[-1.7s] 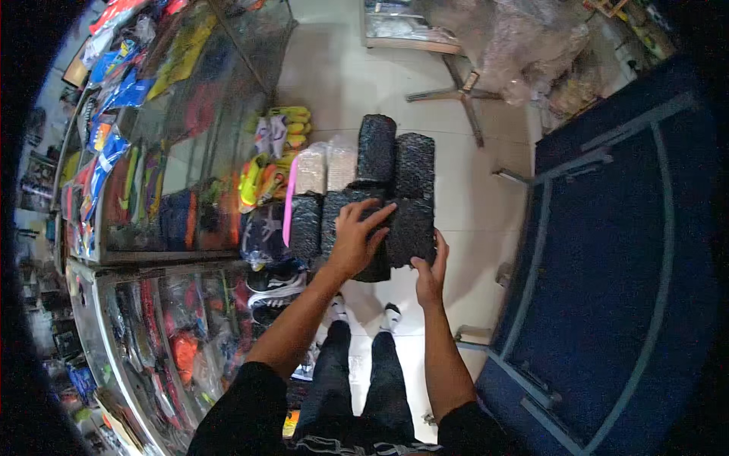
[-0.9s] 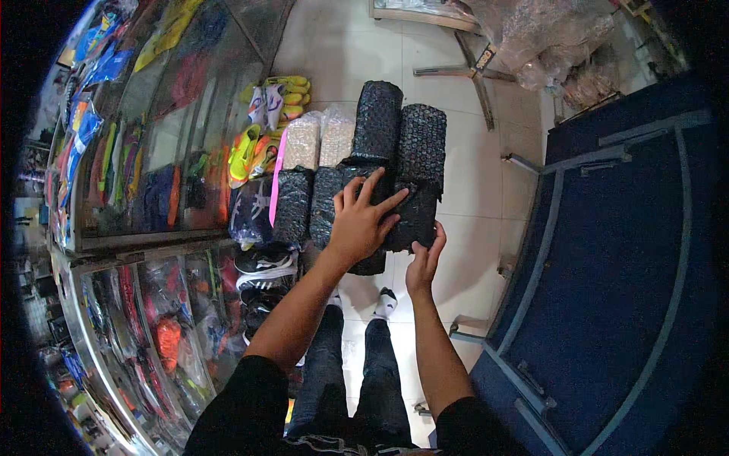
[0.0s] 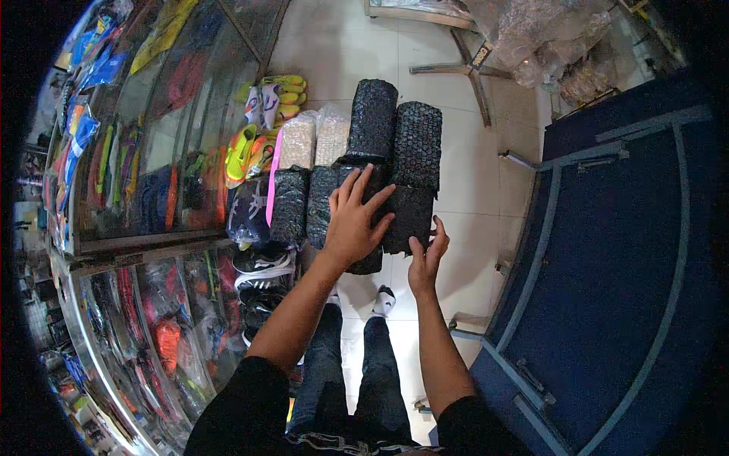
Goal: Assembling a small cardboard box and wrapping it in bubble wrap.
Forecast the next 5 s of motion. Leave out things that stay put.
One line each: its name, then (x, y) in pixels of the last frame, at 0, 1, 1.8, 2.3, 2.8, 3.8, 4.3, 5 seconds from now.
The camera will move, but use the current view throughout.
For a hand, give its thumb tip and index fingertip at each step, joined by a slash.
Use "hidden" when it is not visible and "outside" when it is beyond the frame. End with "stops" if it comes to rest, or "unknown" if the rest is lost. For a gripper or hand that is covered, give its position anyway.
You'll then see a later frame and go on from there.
left hand: (389, 217)/(392, 186) (389, 219)/(385, 197) (388, 218)/(388, 188) (392, 219)/(387, 195) (393, 225)/(389, 212) (387, 236)/(379, 210) (382, 264)/(372, 240) (194, 334)/(176, 323)
right hand: (408, 238)/(435, 218) (412, 230)/(429, 213) (407, 230)/(432, 214) (407, 231)/(431, 215) (417, 228)/(434, 216) (419, 244)/(450, 225) (396, 261)/(429, 234) (203, 323)/(197, 281)

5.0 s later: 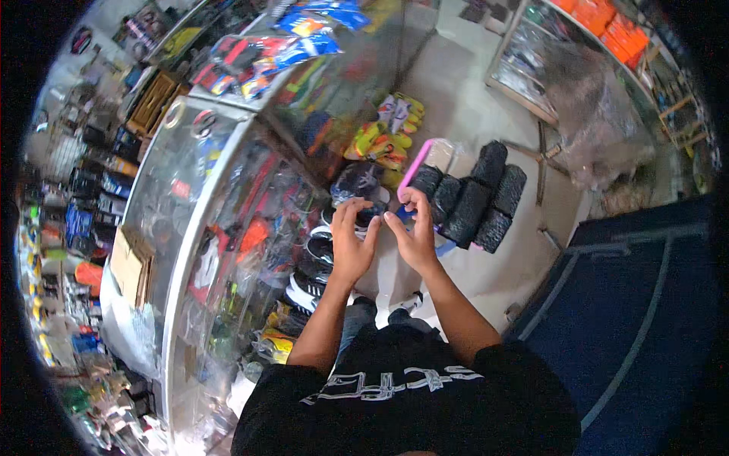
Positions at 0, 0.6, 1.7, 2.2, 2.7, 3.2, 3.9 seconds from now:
small brown cardboard box: (132, 262) (132, 262) (136, 262) (143, 244) (162, 185) (168, 174) (169, 182)
left hand: (375, 221)/(368, 207) (187, 242)/(175, 235) (152, 278)/(136, 288) (145, 262)/(130, 270) (148, 209)/(130, 211) (168, 202)/(142, 194) (160, 209)/(146, 212)
right hand: (385, 217)/(403, 191) (196, 221)/(194, 192) (155, 261)/(152, 239) (150, 223)/(147, 215) (168, 158)/(163, 153) (172, 178)/(172, 131) (175, 189)/(168, 140)

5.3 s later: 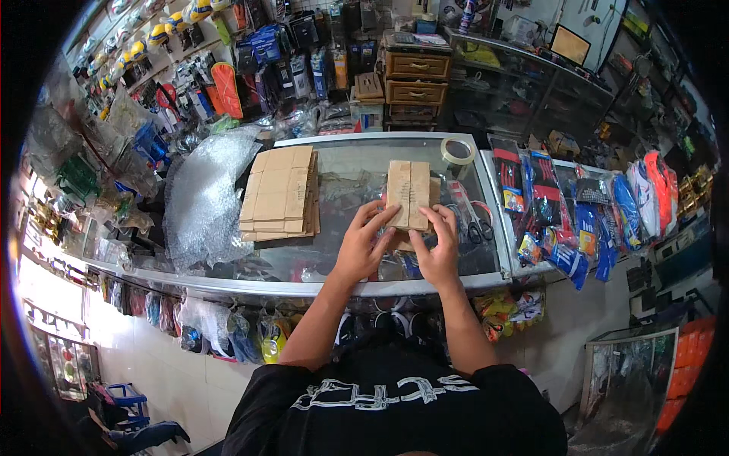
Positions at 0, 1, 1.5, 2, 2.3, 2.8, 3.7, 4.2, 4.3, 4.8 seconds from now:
small brown cardboard box: (409, 199) (399, 209) stops
black-handled scissors: (475, 222) (475, 222) (475, 222) (474, 223) (472, 217) (485, 219) (480, 203) (504, 242) (508, 248) (504, 249)
left hand: (388, 231)/(396, 207) (385, 231)/(386, 203) (386, 231)/(392, 204) (454, 249)/(457, 235) (458, 238)/(455, 230) (451, 234)/(451, 226) (462, 248)/(468, 241) stops
right hand: (411, 232)/(420, 207) (422, 225)/(439, 202) (427, 231)/(440, 208) (471, 233)/(478, 219) (476, 236)/(485, 215) (489, 230)/(487, 208) (486, 219)/(485, 202) (508, 260)/(515, 240) (515, 265)/(520, 245) (514, 259)/(512, 243)

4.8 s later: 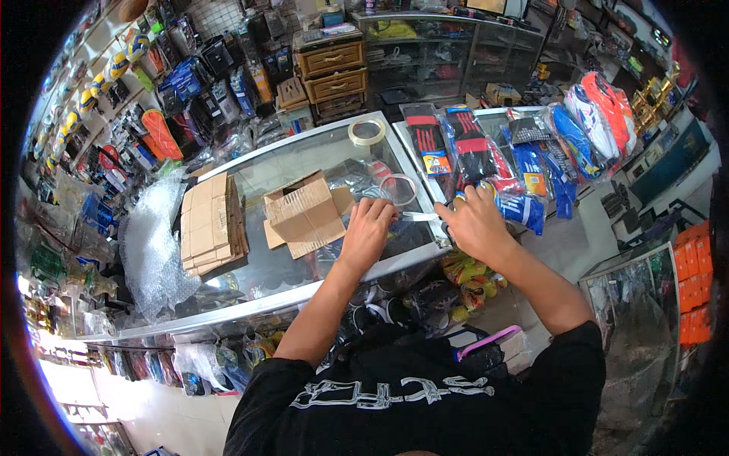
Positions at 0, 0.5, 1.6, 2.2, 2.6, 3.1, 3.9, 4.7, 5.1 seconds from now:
black-handled scissors: (435, 217) (433, 219) (412, 224) (407, 230) (405, 226) (409, 230) stops
strip of clear tape: hidden (393, 215) (373, 211) (338, 221) (318, 231) (306, 201) (312, 184) (316, 197) (318, 197)
left hand: (391, 222)/(393, 215) (396, 223)/(393, 212) (374, 210)/(371, 204) (340, 221)/(335, 217) (325, 225)/(320, 223) (300, 202)/(293, 195) (302, 195)/(296, 187) (310, 208)/(302, 196) (312, 208)/(303, 198)
right hand: (452, 224)/(444, 208) (450, 220)/(445, 215) (426, 236)/(427, 226) (424, 234)/(422, 229) (418, 233)/(417, 226) (314, 210)/(312, 198) (322, 182)/(325, 178) (333, 192)/(334, 189) (335, 200)/(336, 195)

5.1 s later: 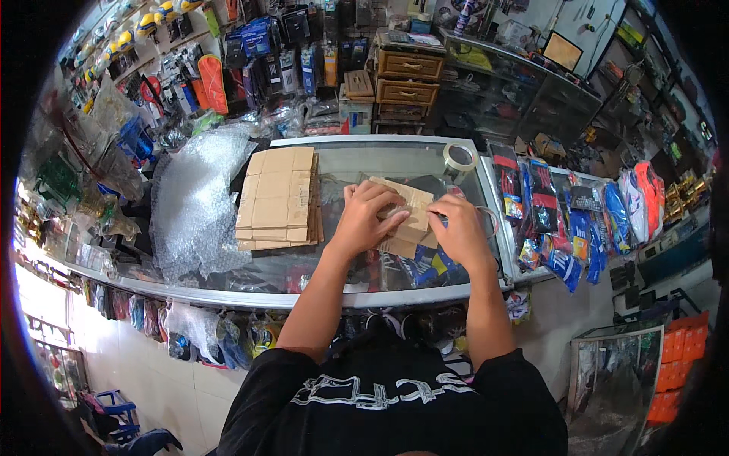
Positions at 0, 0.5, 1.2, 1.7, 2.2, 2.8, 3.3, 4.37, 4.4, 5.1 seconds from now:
small brown cardboard box: (404, 212) (401, 213) (397, 209) (399, 209) (400, 210) (401, 211) (401, 213) (409, 248) stops
strip of clear tape: (413, 207) (410, 205) (405, 199) (406, 199) (407, 200) (408, 200) (407, 203) (413, 222) stops
left hand: (405, 216)/(398, 203) (397, 202)/(387, 183) (378, 188)/(365, 176) (379, 188)/(368, 175) (380, 190)/(377, 171) (380, 192)/(379, 177) (383, 196)/(379, 180) (412, 237)/(406, 205) (411, 237)/(406, 204) (412, 238)/(413, 213)
right hand: (430, 216)/(430, 211) (425, 228)/(435, 216) (424, 210)/(430, 206) (429, 208)/(430, 208) (432, 206)/(431, 208) (434, 204)/(434, 206) (429, 207)/(427, 207) (422, 210)/(416, 215) (421, 210)/(416, 215) (421, 210)/(426, 205)

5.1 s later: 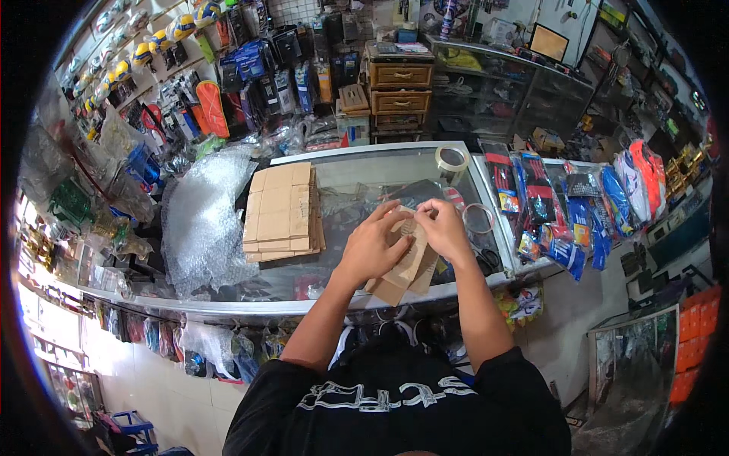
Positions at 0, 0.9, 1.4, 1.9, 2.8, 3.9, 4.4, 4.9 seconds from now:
small brown cardboard box: (407, 251) (401, 247) (399, 238) (407, 202) (404, 219) (397, 214) stops
left hand: (409, 240)/(408, 216) (399, 253)/(394, 213) (383, 244)/(370, 229) (375, 239)/(383, 208) (368, 238)/(370, 221) (353, 239)/(366, 238) (471, 242)/(483, 242) (522, 224)/(523, 204)
right hand: (416, 213)/(421, 208) (431, 210)/(424, 213) (431, 207)/(419, 201) (456, 198)/(440, 195) (424, 242)/(441, 203) (429, 227)/(441, 214) (493, 234)/(503, 219) (535, 230)/(541, 219)

